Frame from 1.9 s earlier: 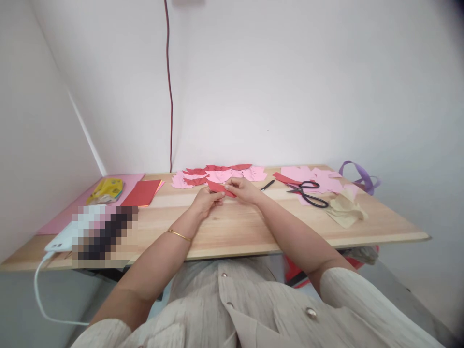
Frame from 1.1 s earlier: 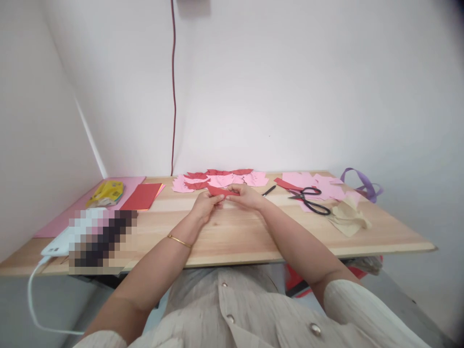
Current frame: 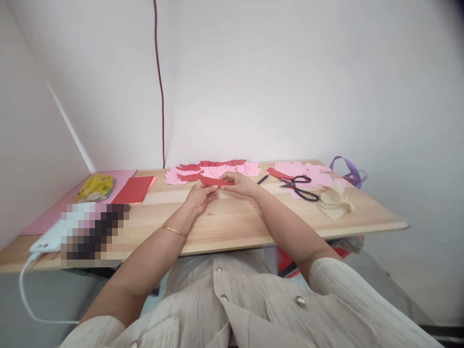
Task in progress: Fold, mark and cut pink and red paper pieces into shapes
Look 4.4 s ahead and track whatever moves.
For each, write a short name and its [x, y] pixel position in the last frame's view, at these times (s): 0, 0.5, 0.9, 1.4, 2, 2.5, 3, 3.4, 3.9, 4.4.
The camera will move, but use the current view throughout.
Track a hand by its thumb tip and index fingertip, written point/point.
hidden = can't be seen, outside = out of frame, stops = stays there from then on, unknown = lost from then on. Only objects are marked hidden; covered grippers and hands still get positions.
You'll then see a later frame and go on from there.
left hand: [219, 185]/[215, 184] [212, 178]/[208, 181] [211, 176]/[208, 180] [219, 187]/[218, 182] [218, 186]/[216, 182] [218, 187]/[216, 182] [219, 187]/[217, 184] [217, 184]/[215, 183] stops

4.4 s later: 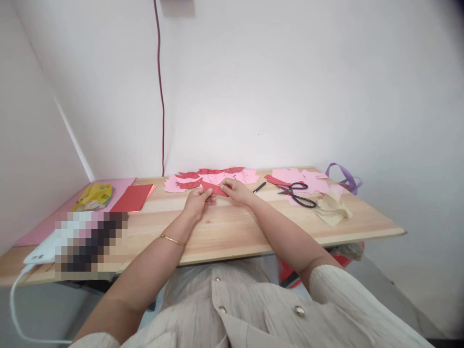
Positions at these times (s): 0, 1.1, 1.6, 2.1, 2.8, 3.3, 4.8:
left hand: [215, 189]/[211, 193] [215, 191]/[213, 194] [214, 191]/[210, 195] [218, 194]/[218, 195] [209, 188]/[202, 181] [216, 193]/[213, 191] [211, 185]/[209, 191]
right hand: [222, 188]/[222, 191] [219, 192]/[219, 191] [220, 182]/[217, 195] [215, 192]/[217, 194] [220, 188]/[221, 188] [217, 193]/[217, 192] [217, 196]/[219, 197]

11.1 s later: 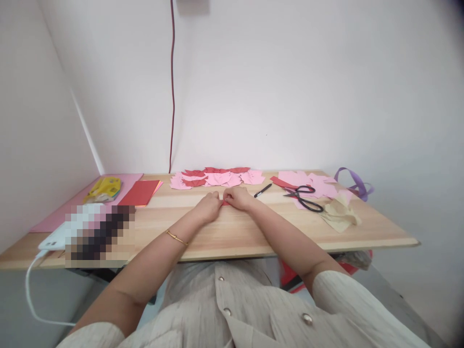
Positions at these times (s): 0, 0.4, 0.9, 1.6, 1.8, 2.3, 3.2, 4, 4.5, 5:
right hand: [229, 198]/[226, 200] [224, 211]/[227, 209] [225, 208]/[224, 200] [223, 217]/[228, 198] [220, 220]/[223, 201] [216, 219]/[221, 200] [222, 224]/[223, 204] [226, 226]/[223, 202] [232, 223]/[232, 204] [224, 221]/[225, 201]

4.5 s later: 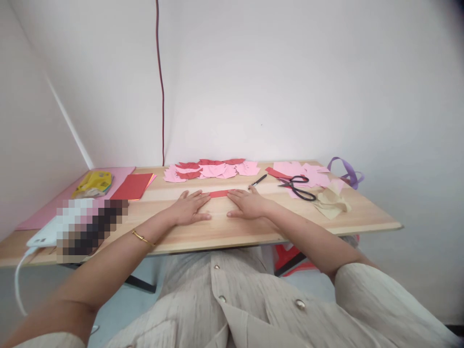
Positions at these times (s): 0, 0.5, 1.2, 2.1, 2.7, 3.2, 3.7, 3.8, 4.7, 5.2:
folded red paper piece: [218, 194] [217, 193] [217, 191] [217, 177] [218, 181] [219, 180] [216, 178] [215, 178] [215, 177] [219, 179]
left hand: [211, 217]/[213, 197] [211, 216]/[213, 197] [214, 190]/[210, 176] [214, 177]/[213, 179] [216, 179]/[212, 181] [220, 185]/[215, 186] [219, 182]/[214, 184] [219, 182]/[214, 184] [214, 179]/[210, 181] [217, 180]/[215, 181]
right hand: [227, 214]/[227, 196] [220, 212]/[220, 193] [225, 195]/[227, 192] [221, 177]/[220, 177] [220, 178]/[223, 182] [220, 178]/[224, 182] [218, 182]/[222, 184] [218, 183]/[223, 185] [225, 181]/[220, 172] [223, 185]/[218, 181]

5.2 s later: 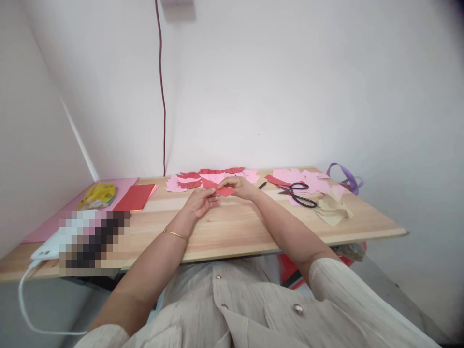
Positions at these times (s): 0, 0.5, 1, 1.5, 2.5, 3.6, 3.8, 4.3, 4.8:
right hand: [223, 194]/[218, 190] [224, 194]/[221, 190] [221, 192]/[219, 190] [220, 185]/[220, 185] [218, 185]/[221, 186] [216, 188]/[221, 188] [217, 186]/[222, 186] [218, 185]/[221, 182] [220, 182]/[222, 183]

